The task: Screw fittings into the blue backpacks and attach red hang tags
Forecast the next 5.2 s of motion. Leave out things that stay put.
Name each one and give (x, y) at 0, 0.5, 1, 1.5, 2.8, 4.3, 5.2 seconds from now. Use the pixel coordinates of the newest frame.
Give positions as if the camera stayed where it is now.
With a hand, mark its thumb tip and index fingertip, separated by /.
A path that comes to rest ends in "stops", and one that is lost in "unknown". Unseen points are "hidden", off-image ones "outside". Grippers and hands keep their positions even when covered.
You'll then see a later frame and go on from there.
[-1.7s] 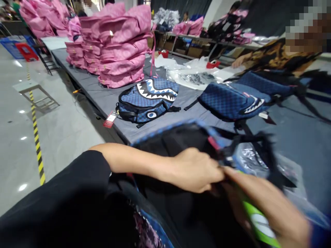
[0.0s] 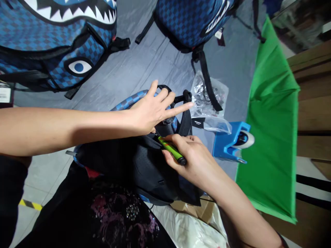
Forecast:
green marker pen: (171, 149) (171, 145) (169, 144) (173, 146) (169, 147) (152, 143) (142, 135)
blue checkered shark backpack: (140, 152) (140, 149) (140, 150) (139, 149) (137, 150) (155, 164) (144, 161)
left hand: (156, 127)/(193, 105) (162, 127)/(189, 105) (160, 123)/(183, 102) (161, 125)/(182, 102) (161, 124)/(181, 102) (124, 115)/(156, 88) (124, 111)/(152, 89)
right hand: (165, 150)/(163, 143) (166, 147)/(160, 140) (165, 145)/(158, 140) (168, 147)/(157, 141) (160, 139)/(158, 139) (147, 142)/(143, 136) (136, 132)/(132, 125)

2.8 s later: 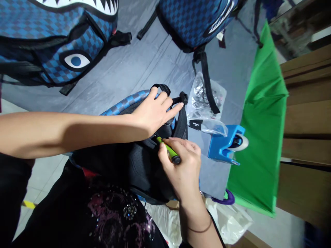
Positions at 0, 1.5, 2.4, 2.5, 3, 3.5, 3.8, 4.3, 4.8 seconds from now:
green marker pen: (169, 150) (152, 146) (142, 137) (140, 134) (139, 134) (139, 133) (141, 136) (135, 133) (181, 131)
blue checkered shark backpack: (136, 152) (153, 166) (143, 163) (143, 161) (142, 160) (140, 157) (141, 158) (132, 156) (137, 154)
left hand: (161, 125)/(182, 104) (123, 115)/(158, 88) (124, 111)/(153, 89) (125, 111)/(154, 88) (124, 114)/(155, 88) (126, 114)/(154, 87) (125, 112)/(153, 89) (125, 110)/(151, 88) (129, 109)/(152, 85)
right hand: (160, 142)/(158, 141) (147, 144)/(143, 138) (136, 134)/(132, 126) (134, 134)/(130, 126) (134, 133)/(131, 126) (133, 131)/(130, 124) (135, 132)/(131, 125) (129, 132)/(125, 126) (209, 129)/(204, 123)

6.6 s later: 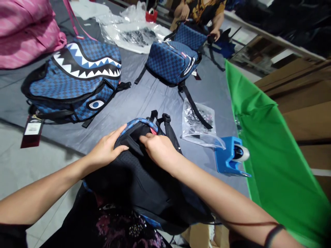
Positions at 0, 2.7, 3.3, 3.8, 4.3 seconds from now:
green marker pen: hidden (327, 182) (149, 135) (158, 163) (156, 169)
blue checkered shark backpack: (145, 176) hidden (158, 29) stops
blue checkered shark backpack: (75, 81) (89, 77) (131, 145) (126, 145) (126, 143)
left hand: (127, 145)/(126, 125) (25, 45)/(36, 64) (129, 193)/(142, 181) unknown
right hand: (144, 143)/(139, 143) (310, 165)/(282, 152) (148, 139)/(146, 128) (155, 170)/(152, 162) (156, 174)/(152, 169)

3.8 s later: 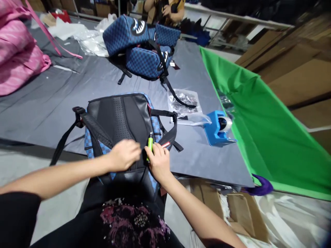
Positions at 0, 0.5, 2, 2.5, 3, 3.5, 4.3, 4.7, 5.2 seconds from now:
green marker pen: (150, 147) (150, 152) (161, 126) (159, 122) (160, 122) (161, 123) (160, 126) (154, 140) (148, 148)
blue checkered shark backpack: (123, 141) (124, 138) (118, 131) (116, 128) (116, 125) (116, 128) (122, 135) (125, 121) (139, 162)
right hand: (149, 153)/(145, 147) (151, 157)/(146, 153) (153, 124)/(154, 128) (151, 122)/(153, 127) (152, 122)/(154, 127) (152, 123)/(153, 127) (153, 127)/(154, 128) (149, 145)/(141, 140) (143, 150)/(137, 150)

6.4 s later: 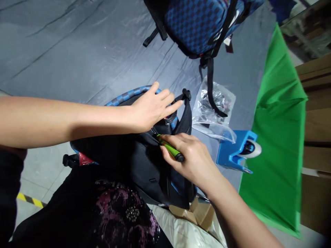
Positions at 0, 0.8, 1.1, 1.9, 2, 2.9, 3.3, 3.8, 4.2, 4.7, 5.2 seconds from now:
green marker pen: (169, 147) (164, 142) (167, 143) (162, 140) (165, 142) (162, 142) (164, 142) (161, 141) (165, 144) (162, 142) (146, 146)
blue checkered shark backpack: (137, 148) (134, 144) (134, 143) (134, 142) (134, 142) (132, 144) (133, 143) (133, 143) (132, 144) (134, 148) (137, 164)
left hand: (156, 122)/(184, 103) (161, 126)/(186, 103) (159, 124)/(183, 103) (159, 117)/(182, 102) (159, 117)/(181, 102) (159, 116)/(181, 103) (159, 116)/(181, 102) (159, 114)/(180, 101) (158, 114)/(179, 102) (153, 116)/(178, 98) (121, 119)/(153, 84)
right hand: (161, 145)/(158, 138) (160, 143)/(153, 136) (160, 143)/(154, 136) (158, 140)/(152, 134) (158, 140)/(151, 133) (158, 141)/(154, 136) (157, 140)/(151, 133) (157, 140)/(151, 134) (158, 142)/(154, 135) (157, 140)/(152, 133) (140, 146)/(135, 135)

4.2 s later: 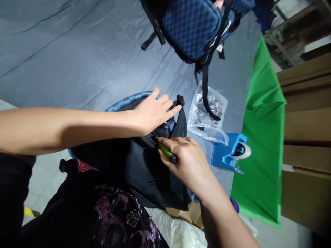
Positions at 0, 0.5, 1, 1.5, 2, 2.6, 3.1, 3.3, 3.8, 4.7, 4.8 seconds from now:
green marker pen: (165, 150) (163, 148) (147, 153) (147, 152) (127, 139) (122, 132) (126, 132) (127, 133) (123, 130) stops
blue checkered shark backpack: (132, 150) (134, 154) (138, 171) (136, 169) (134, 166) (130, 158) (131, 161) (131, 162) (129, 160) (127, 157) (127, 155)
left hand: (158, 120)/(179, 108) (154, 122)/(178, 104) (121, 125)/(154, 91) (118, 119)/(152, 89) (112, 114)/(133, 83) (112, 112)/(131, 83) stops
right hand: (159, 148)/(154, 141) (158, 147)/(153, 139) (141, 153)/(136, 142) (141, 150)/(136, 139) (119, 138)/(114, 128) (117, 134)/(113, 125) (119, 133)/(117, 124) (120, 132)/(117, 124) (120, 133)/(118, 129) stops

